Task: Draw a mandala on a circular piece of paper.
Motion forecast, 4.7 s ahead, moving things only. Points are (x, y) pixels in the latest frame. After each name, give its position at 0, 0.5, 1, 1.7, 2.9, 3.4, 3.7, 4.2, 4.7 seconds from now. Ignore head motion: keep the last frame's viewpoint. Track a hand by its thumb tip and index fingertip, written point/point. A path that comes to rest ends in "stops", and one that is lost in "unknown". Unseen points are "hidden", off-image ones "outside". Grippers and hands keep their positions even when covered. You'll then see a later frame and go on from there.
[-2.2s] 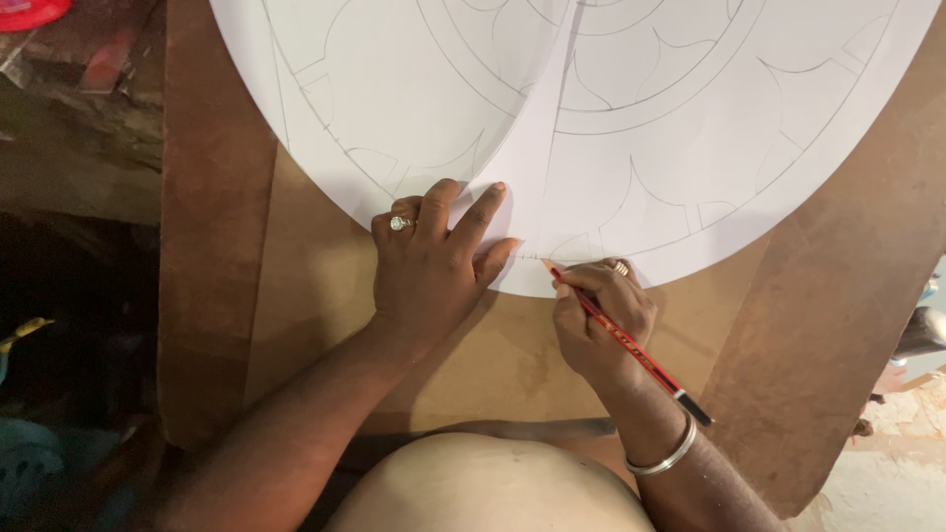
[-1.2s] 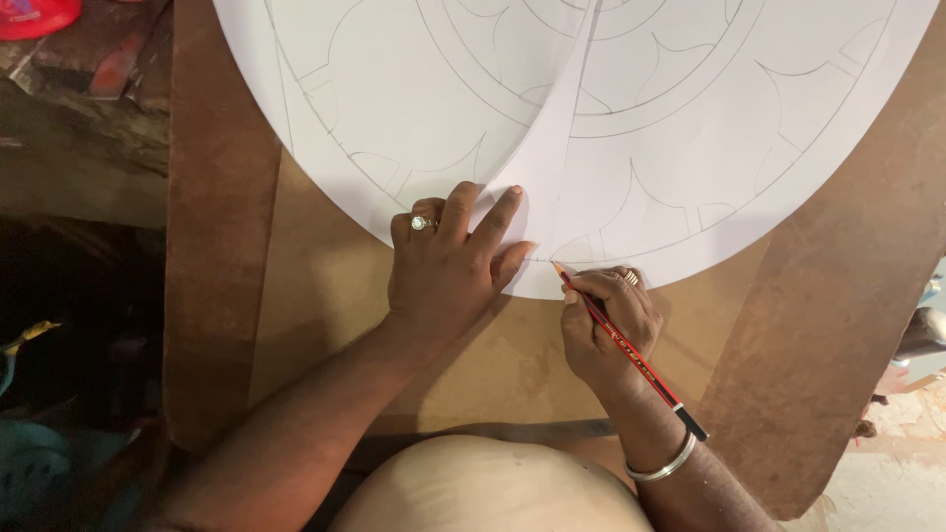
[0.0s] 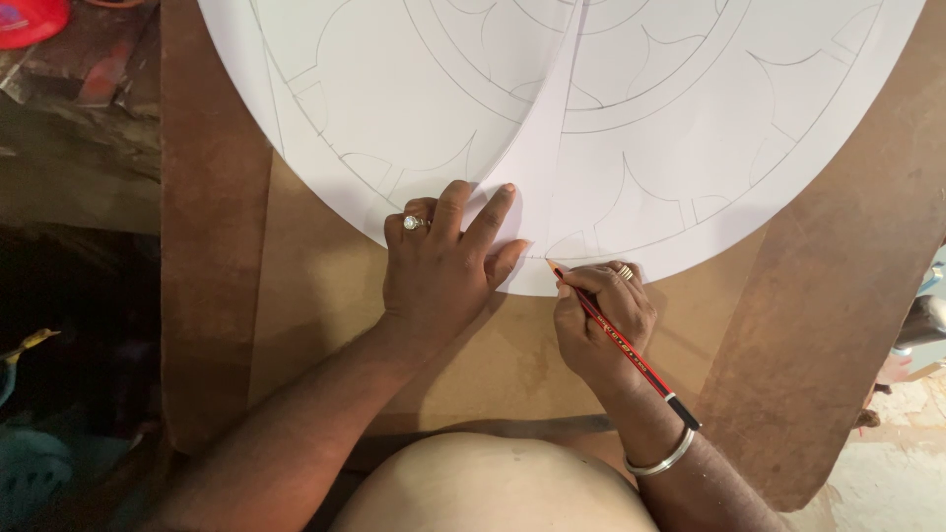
red and black pencil: (622, 344) (623, 343) (621, 343) (619, 340) (681, 283) (679, 286) (674, 287) (625, 346) (578, 361)
curved triangular white paper template: (532, 164) (533, 163) (533, 163) (533, 162) (511, 196) (457, 204) (441, 199) (410, 176) (340, 122)
large circular paper with mandala drawing: (565, 103) (565, 103) (565, 103) (565, 103) (565, 103) outside outside (586, 5) (592, 15)
left hand: (520, 250)/(504, 190) (520, 250)/(505, 191) (520, 251)/(505, 190) (519, 251)/(503, 190) (506, 278)/(481, 213) (482, 285)/(442, 230) (455, 296)/(453, 257) (427, 282)/(417, 232) (385, 214)/(371, 167)
right hand: (567, 284)/(567, 279) (566, 283)/(566, 277) (566, 282)/(566, 276) (566, 279)/(569, 271) (661, 256)/(710, 209) (649, 273)/(698, 221) (642, 274)/(691, 223) (601, 332)/(637, 285) (558, 342)/(583, 291)

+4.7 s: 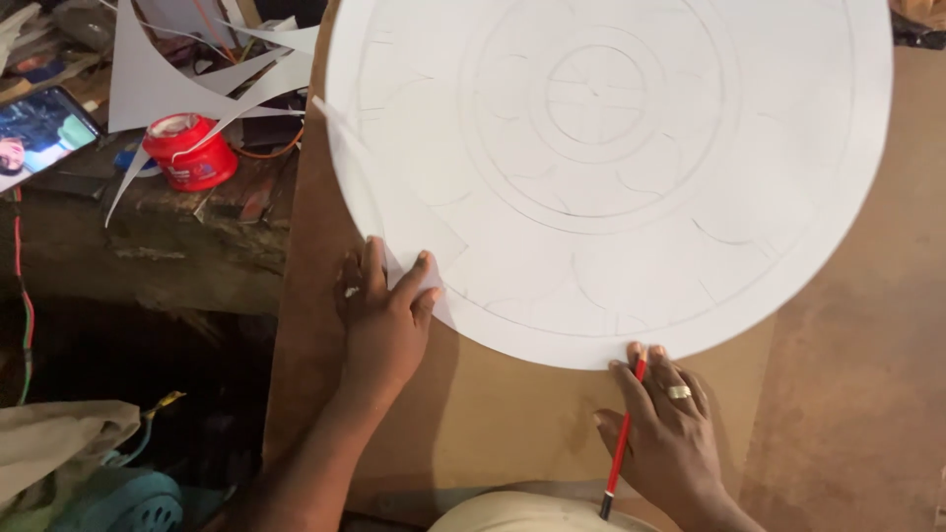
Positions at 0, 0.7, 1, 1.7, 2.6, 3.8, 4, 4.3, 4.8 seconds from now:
red and black pencil: (622, 437) (608, 429) (604, 424) (645, 408) (678, 375) (656, 403) (650, 410) stops
curved triangular white paper template: (406, 225) (367, 229) (355, 227) (509, 291) (506, 282) (362, 213) (359, 213) (379, 223) (547, 257)
large circular paper with mandala drawing: (599, 145) (574, 150) (581, 148) (582, 138) (577, 131) (598, 127) (598, 131) (598, 137) (592, 201)
left hand: (440, 297)/(430, 259) (404, 294)/(346, 235) (385, 281)/(334, 238) (481, 328)/(471, 314) (476, 321)/(466, 311) (379, 259)/(371, 270) (374, 260)/(369, 271) (387, 269)/(380, 273) (503, 305)/(523, 268)
right hand: (601, 417)/(622, 366) (588, 414)/(603, 365) (583, 412)/(601, 365) (622, 390)/(643, 348) (654, 366)/(684, 320) (635, 389)/(664, 348) (629, 397)/(656, 357) (629, 399)/(656, 357) (629, 405)/(655, 361)

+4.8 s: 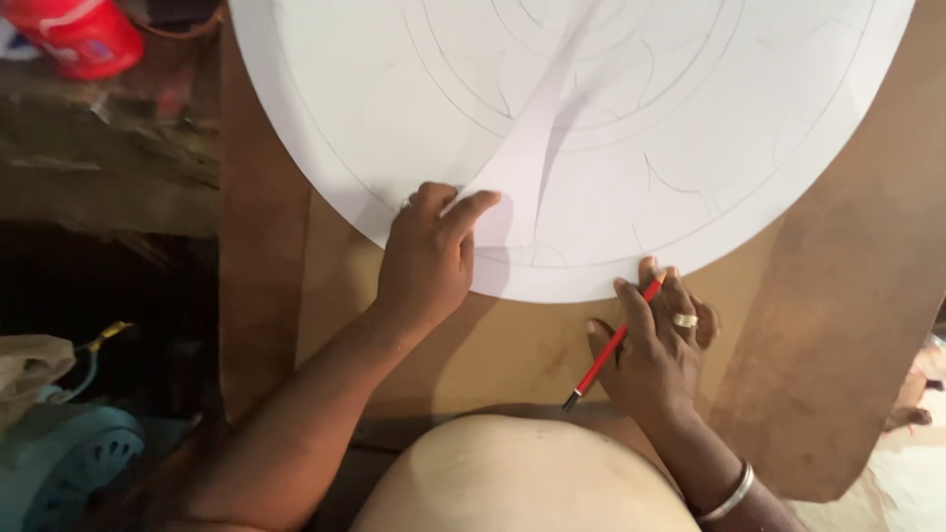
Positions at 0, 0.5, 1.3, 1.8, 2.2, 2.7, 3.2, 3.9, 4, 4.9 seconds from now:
red and black pencil: (615, 341) (625, 337) (646, 332) (638, 328) stops
curved triangular white paper template: (517, 170) (542, 181) (537, 204) (528, 198) stops
large circular paper with mandala drawing: (571, 106) (539, 202) stops
left hand: (467, 223)/(490, 182) (538, 256)/(529, 202) (539, 256)/(526, 210) (531, 254)/(517, 206) (533, 256)/(517, 207) stops
right hand: (594, 330)/(623, 287) (608, 308)/(625, 281) (575, 281)/(579, 280) (571, 278)/(570, 276) (571, 280)/(569, 277) (572, 282)/(571, 281) (571, 280)/(572, 282) stops

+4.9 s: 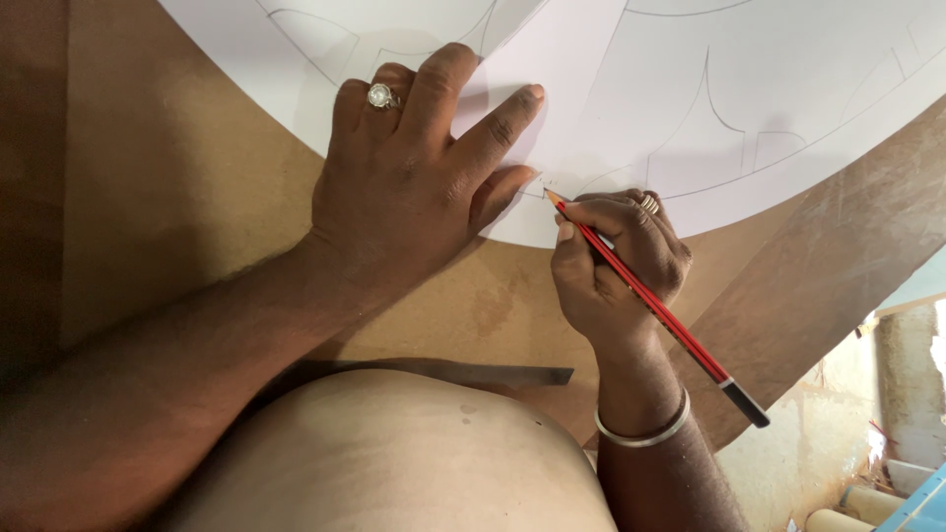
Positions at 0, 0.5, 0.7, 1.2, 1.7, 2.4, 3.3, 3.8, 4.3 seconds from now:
red and black pencil: (656, 307) (658, 309) (656, 307) (667, 314) (670, 325) (661, 325) stops
left hand: (532, 182)/(513, 96) (531, 182)/(511, 97) (532, 182)/(512, 96) (530, 182)/(516, 97) (530, 191)/(526, 105) (533, 191)/(524, 110) stops
right hand: (568, 215)/(574, 215) (569, 216)/(574, 217) (567, 213)/(575, 214) (578, 226)/(580, 222) (594, 231)/(599, 227) (589, 235)/(590, 227) (581, 231)/(586, 226) stops

